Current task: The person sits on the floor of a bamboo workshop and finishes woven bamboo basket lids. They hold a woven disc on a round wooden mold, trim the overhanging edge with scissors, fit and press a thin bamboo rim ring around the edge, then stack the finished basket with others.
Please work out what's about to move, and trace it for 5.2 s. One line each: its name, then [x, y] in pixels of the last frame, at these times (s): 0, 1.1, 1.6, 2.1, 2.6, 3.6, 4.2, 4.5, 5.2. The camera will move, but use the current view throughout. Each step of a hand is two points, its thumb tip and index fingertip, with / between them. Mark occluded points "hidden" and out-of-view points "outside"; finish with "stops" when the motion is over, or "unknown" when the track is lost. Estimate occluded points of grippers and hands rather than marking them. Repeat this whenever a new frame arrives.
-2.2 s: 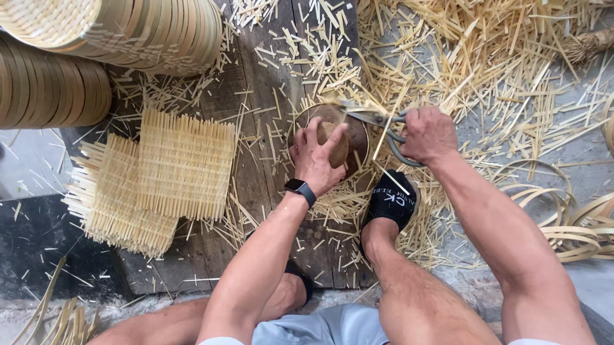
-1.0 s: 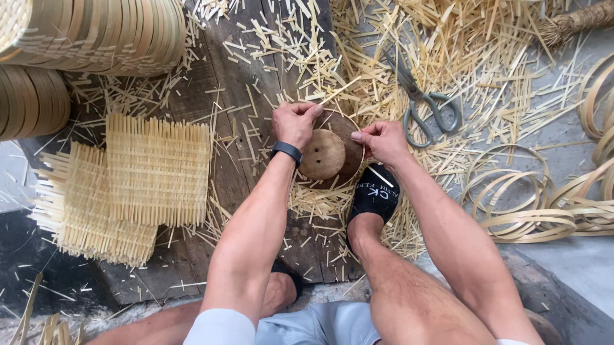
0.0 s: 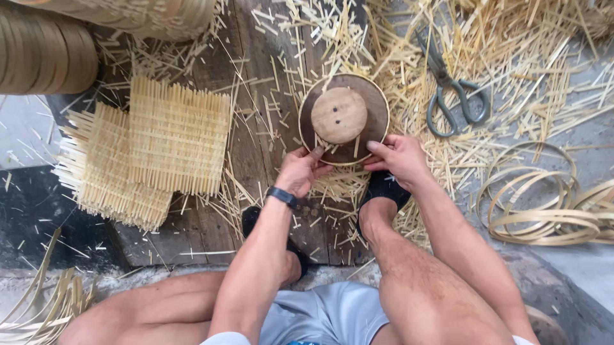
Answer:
round wooden mold: [343, 119] [386, 135] [406, 139] [407, 140] [392, 143] [335, 128] [334, 126] [349, 136] hidden
round woven bamboo basket lid: [343, 119] [307, 123] [317, 123] outside outside outside stops
woven bamboo mat for a lid: [178, 136] [178, 136] [178, 136] [178, 136] [178, 136] [176, 135] [165, 139] [287, 141] [329, 136]
left hand: [316, 144]/[319, 141] [259, 110]/[267, 108] [291, 158]/[309, 149] outside outside [224, 143]/[191, 118] [195, 144]/[182, 122] [283, 164]/[300, 144] [294, 140]/[288, 128]
right hand: [371, 144]/[369, 145] [424, 137]/[393, 122] [440, 150]/[419, 139] [438, 147]/[421, 129] [419, 151]/[408, 134] [361, 136]/[364, 146] [362, 134]/[363, 137] [403, 125]/[388, 122] [375, 136]/[383, 123]

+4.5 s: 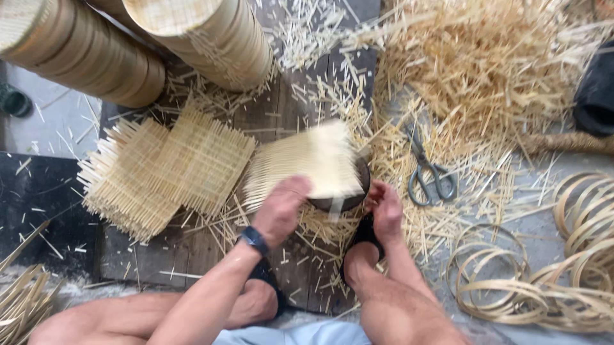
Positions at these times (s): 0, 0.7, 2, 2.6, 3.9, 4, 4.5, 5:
woven bamboo mat for a lid: [305, 168] [332, 180] [316, 177] stops
thin bamboo rim ring: hidden hidden hidden hidden [497, 229] [490, 226] [507, 189] [391, 206]
left hand: [288, 198]/[307, 184] [298, 184]/[294, 175] [312, 213]/[329, 187] [310, 217]/[330, 182] [314, 216]/[330, 181] [314, 215]/[330, 181] [358, 179]/[349, 150] [324, 159]/[335, 175]
right hand: [390, 188]/[378, 184] [366, 195]/[374, 186] [352, 189]/[356, 187] [460, 216]/[501, 211] [497, 207]/[502, 209] [508, 210]/[507, 210] [613, 206]/[594, 229] [413, 167]/[418, 149]

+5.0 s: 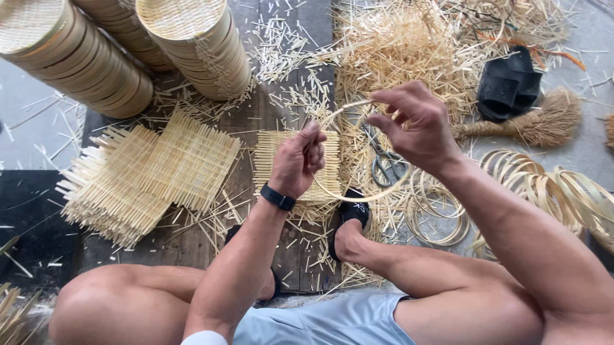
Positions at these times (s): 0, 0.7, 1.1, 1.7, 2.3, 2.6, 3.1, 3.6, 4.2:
thin bamboo rim ring: [365, 150] [327, 182] [305, 161] [302, 143] [301, 169] [299, 168] [299, 170] [300, 173] [304, 170]
left hand: [311, 124]/[319, 139] [292, 115]/[301, 145] [272, 110]/[265, 129] [257, 116]/[260, 128] [271, 162]/[270, 156] [270, 163]/[267, 158] [271, 164]/[268, 159] [272, 165]/[269, 162] [301, 140]/[302, 142]
right hand: [376, 113]/[377, 102] [323, 132]/[324, 128] [350, 117]/[341, 136] [347, 133]/[343, 135] [329, 164]/[332, 158] [330, 163]/[331, 158] [329, 165]/[331, 161] [327, 164]/[330, 160] [283, 200]/[284, 173]

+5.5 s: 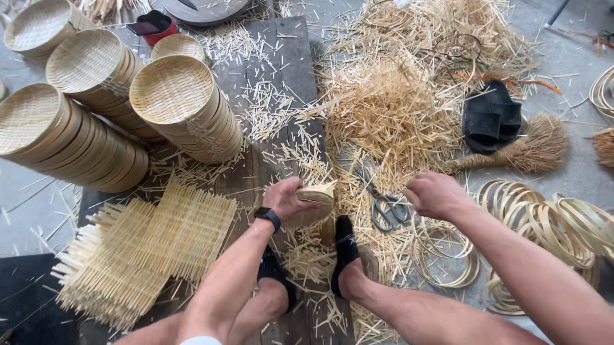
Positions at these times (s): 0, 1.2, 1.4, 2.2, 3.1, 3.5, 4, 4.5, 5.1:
large metal scissors: [379, 199] [384, 217] [389, 233] [360, 225] [359, 217] [358, 216] [352, 215] [345, 215] [351, 213]
woven bamboo mat for a lid: [309, 203] [306, 223] [306, 223] [317, 225] [313, 220] [313, 224] [311, 225] stops
thin bamboo rim ring: [309, 205] [306, 223] [306, 223] [317, 225] [313, 220] [313, 224] [311, 225] stops
left hand: [314, 207]/[299, 196] [327, 230]/[316, 202] [328, 234]/[307, 201] [335, 244]/[315, 206] [330, 251]/[319, 206] [319, 255]/[325, 214] [328, 246]/[315, 207] [314, 257]/[323, 215] [318, 253]/[319, 211]
right hand: [399, 194]/[408, 197] [380, 236]/[387, 227] [379, 251]/[389, 249] [370, 233]/[381, 228] [368, 220]/[379, 217] [368, 220]/[379, 215] [364, 223]/[375, 214] [366, 218]/[371, 216] [362, 219]/[372, 211]

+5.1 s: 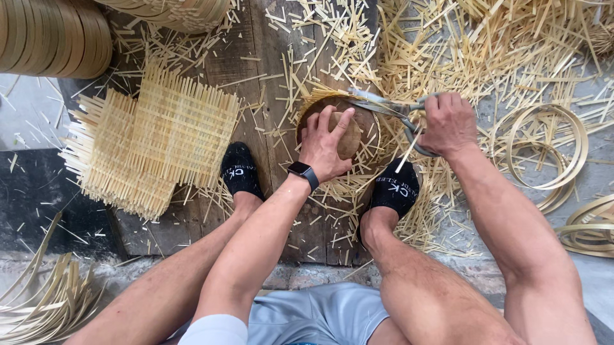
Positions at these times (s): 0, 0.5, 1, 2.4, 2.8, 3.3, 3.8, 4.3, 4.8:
large metal scissors: [400, 111] [397, 111] [394, 111] [448, 120] [458, 95] [439, 89] stops
round wooden mold: [336, 134] [340, 135] [336, 136] [333, 134] [333, 138] [340, 145] [340, 142] [342, 145] [339, 126]
woven bamboo mat for a lid: [335, 132] [340, 133] [336, 136] [333, 134] [333, 138] [340, 145] [340, 142] [342, 145] [339, 128]
thin bamboo rim ring: [335, 132] [340, 133] [336, 136] [333, 134] [333, 138] [340, 145] [340, 142] [342, 145] [339, 128]
left hand: [345, 164]/[352, 111] [359, 159]/[348, 106] [347, 168]/[352, 110] [358, 154]/[328, 111] [344, 139]/[316, 112] [350, 102]/[344, 99] [338, 100]/[323, 93] [314, 127]/[308, 127] [324, 135]/[325, 135]
right hand: [413, 120]/[432, 109] [416, 119]/[430, 107] [411, 118]/[426, 112] [443, 141]/[461, 142] [450, 112]/[471, 114] [377, 129]/[383, 123] [374, 138]/[382, 133] [376, 137]/[376, 137] [364, 139]/[362, 141]

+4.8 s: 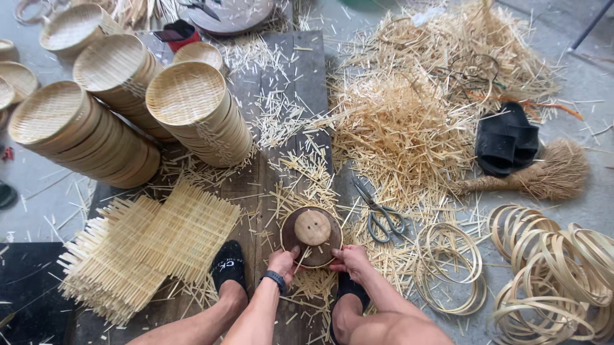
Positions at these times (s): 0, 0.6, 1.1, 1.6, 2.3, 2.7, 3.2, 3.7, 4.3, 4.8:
round wooden mold: [312, 236] [270, 182] [286, 178] [287, 190] [296, 232] [294, 237] [311, 231] [321, 240] [314, 239] [315, 245]
woven bamboo mat for a lid: [312, 237] [272, 181] [286, 178] [287, 189] [295, 233] [293, 238] [304, 227] [291, 232] [288, 219] [296, 218]
thin bamboo rim ring: [312, 237] [272, 181] [286, 178] [287, 189] [295, 233] [293, 238] [307, 229] [291, 232] [288, 219] [296, 218]
left hand: [300, 242]/[300, 243] [257, 216]/[259, 202] [266, 212]/[267, 196] [272, 211]/[270, 198] [285, 248]/[285, 239] [291, 255]/[285, 245] [294, 250]/[288, 229] [277, 213]/[276, 214] [270, 239]/[269, 236] [287, 253]/[296, 242]
right hand: [330, 246]/[329, 248] [314, 280]/[311, 274] [254, 254]/[253, 245] [403, 333]/[396, 325] [318, 242]/[319, 241] [315, 248]/[318, 249] [310, 235]/[329, 220] [331, 237]/[329, 225] [335, 239]/[327, 242] [339, 248]/[338, 245]

